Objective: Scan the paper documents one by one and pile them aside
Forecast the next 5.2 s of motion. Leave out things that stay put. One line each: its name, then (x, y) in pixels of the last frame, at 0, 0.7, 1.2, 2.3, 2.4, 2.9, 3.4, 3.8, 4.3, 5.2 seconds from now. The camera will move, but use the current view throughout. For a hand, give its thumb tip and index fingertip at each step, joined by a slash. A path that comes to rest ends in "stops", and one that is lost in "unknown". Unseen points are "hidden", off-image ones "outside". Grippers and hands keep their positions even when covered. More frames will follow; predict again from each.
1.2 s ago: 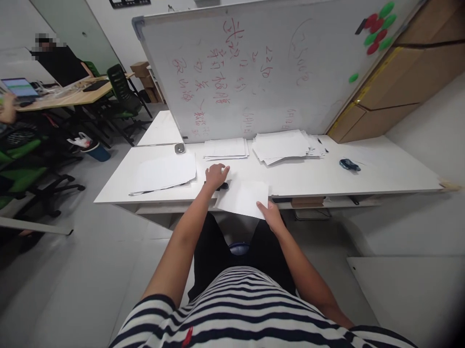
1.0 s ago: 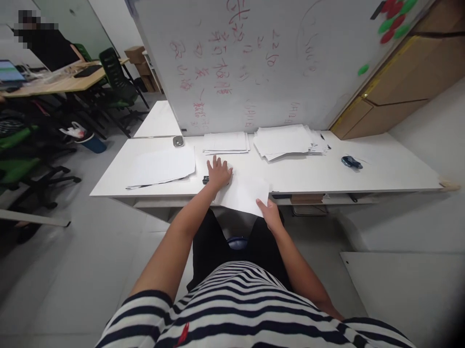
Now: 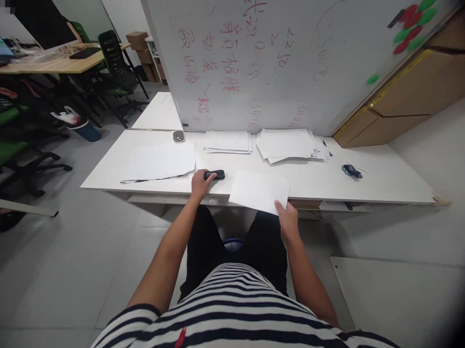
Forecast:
set of white sheets: (259, 190) (228, 141) stops
set of white sheets: (285, 144) (285, 144) (285, 144) (286, 143) (286, 144) (290, 143) (261, 186) (254, 207) (264, 173) (254, 207)
left hand: (214, 174)/(210, 173) (208, 173)/(209, 172) (207, 172)/(209, 173) (207, 172)/(208, 176) (207, 172)/(208, 176) (208, 171)/(208, 176) (224, 187)/(222, 179) (232, 211)/(232, 212) (234, 176)/(231, 169) (217, 183)/(214, 173)
right hand: (275, 201)/(274, 199) (241, 145)/(246, 140) (268, 160)/(276, 152) (277, 160)/(273, 157) (276, 160)/(274, 156) (279, 158)/(276, 153) (278, 199)/(273, 196) (275, 213)/(272, 210) (279, 179)/(286, 168) (272, 207)/(269, 206)

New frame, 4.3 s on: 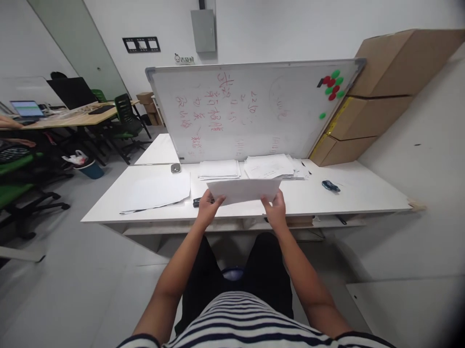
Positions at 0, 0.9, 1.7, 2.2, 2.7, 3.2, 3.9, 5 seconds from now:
black stapler: (201, 202) (207, 202) (208, 202) (208, 204) (206, 203) (207, 203) (209, 201) (210, 200)
set of white sheets: (243, 190) (244, 223) (230, 217) (229, 221) (228, 222) (249, 214) (221, 170) (221, 168)
left hand: (223, 197)/(221, 191) (210, 205)/(207, 196) (209, 205)/(210, 199) (213, 184)/(211, 185) (215, 186)/(213, 185) (204, 196)/(204, 198) (214, 205)/(207, 197) (213, 203)/(206, 197)
right hand: (261, 196)/(267, 186) (262, 224)/(260, 224) (248, 220)/(246, 219) (248, 224)/(247, 222) (244, 230)/(242, 229) (269, 221)/(268, 221) (238, 172)/(237, 173) (262, 177)/(260, 176)

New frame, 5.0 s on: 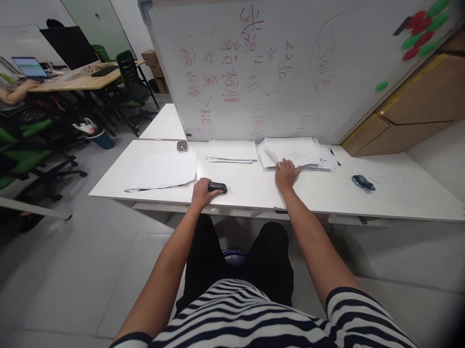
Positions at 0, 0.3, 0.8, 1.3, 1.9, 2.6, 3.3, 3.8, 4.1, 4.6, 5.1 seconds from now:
set of white sheets: (292, 152) (292, 152) (290, 153) (257, 194) (257, 194) (241, 190) (251, 195) (253, 202) (256, 215) (243, 208) (235, 210)
left hand: (219, 190)/(212, 183) (219, 190)/(212, 184) (219, 189)/(211, 183) (226, 206)/(218, 187) (232, 195)/(226, 191) (230, 196)/(226, 188) (232, 196)/(228, 191) (236, 202)/(231, 192) (224, 191)/(220, 181) (216, 191)/(216, 184) (224, 180)/(223, 173)
right hand: (278, 165)/(276, 164) (283, 164)/(279, 166) (277, 165)/(276, 170) (284, 204)/(269, 217) (283, 197)/(282, 192) (262, 198)/(264, 191) (263, 201)/(268, 195) (271, 211)/(270, 208) (274, 222)/(273, 217) (260, 214)/(258, 209) (252, 217)/(250, 213)

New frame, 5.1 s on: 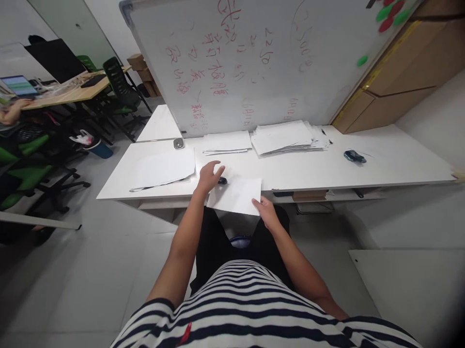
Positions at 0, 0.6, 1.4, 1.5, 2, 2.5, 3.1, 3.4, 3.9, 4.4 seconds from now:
set of white sheets: (235, 194) (237, 197) (252, 191) (254, 192) (253, 165) (238, 152) (225, 141) (224, 141) stops
left hand: (222, 168)/(220, 163) (230, 170)/(227, 169) (206, 169)/(214, 177) (206, 170)/(214, 177) (225, 184)/(219, 179) (223, 182)/(216, 180) stops
right hand: (252, 199)/(251, 197) (250, 202)/(249, 200) (273, 194)/(271, 193) (277, 194)/(275, 194) (274, 167)/(272, 169) unknown

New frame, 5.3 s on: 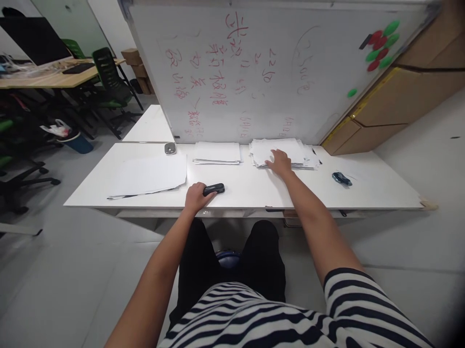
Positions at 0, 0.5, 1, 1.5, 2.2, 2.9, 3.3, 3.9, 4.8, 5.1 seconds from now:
set of white printed sheets: (277, 153) (277, 152) (276, 152) (276, 152) (277, 152) (277, 153) (258, 154) (254, 213) (254, 204) (269, 209)
loose white printed sheet: hidden hidden hidden hidden hidden hidden hidden (242, 198) (241, 197) (258, 200)
left hand: (215, 192)/(207, 191) (215, 192)/(207, 191) (214, 192)/(207, 191) (215, 192)/(207, 191) (215, 193)/(207, 191) (215, 192)/(207, 190) (219, 197)/(212, 183) (237, 209)/(242, 206) (243, 204)/(246, 203) (259, 213)/(261, 206)
right hand: (267, 161)/(272, 152) (264, 164)/(268, 160) (263, 163)/(265, 162) (262, 165)/(265, 163) (263, 163)/(265, 163) (266, 162)/(265, 161) (265, 171)/(263, 170) (241, 227)/(236, 215) (242, 226)/(248, 210) (258, 221)/(270, 209)

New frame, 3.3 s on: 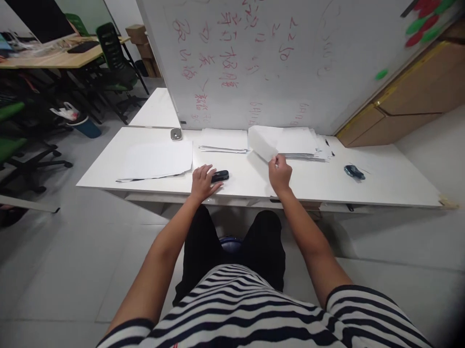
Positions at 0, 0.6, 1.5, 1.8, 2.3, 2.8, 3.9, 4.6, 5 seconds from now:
set of white printed sheets: (267, 142) (260, 202) (259, 193) (275, 199) (320, 221) (327, 234) (247, 175) (249, 180) (253, 204)
loose white printed sheet: hidden (247, 187) (247, 186) (264, 190) (303, 170) (288, 141) stops
left hand: (224, 185)/(217, 171) (242, 198)/(247, 195) (248, 193)/(252, 192) (265, 202)/(267, 195) (288, 156)/(287, 156) (294, 155)/(290, 158) (232, 175)/(234, 171) (234, 182)/(234, 180) (230, 183)/(226, 171)
right hand: (273, 161)/(271, 159) (246, 215)/(241, 203) (247, 214)/(253, 199) (263, 210)/(276, 199) (317, 225)/(317, 218) (320, 242)/(319, 233) (270, 179)/(275, 166) (265, 184)/(268, 180) (270, 207)/(272, 204)

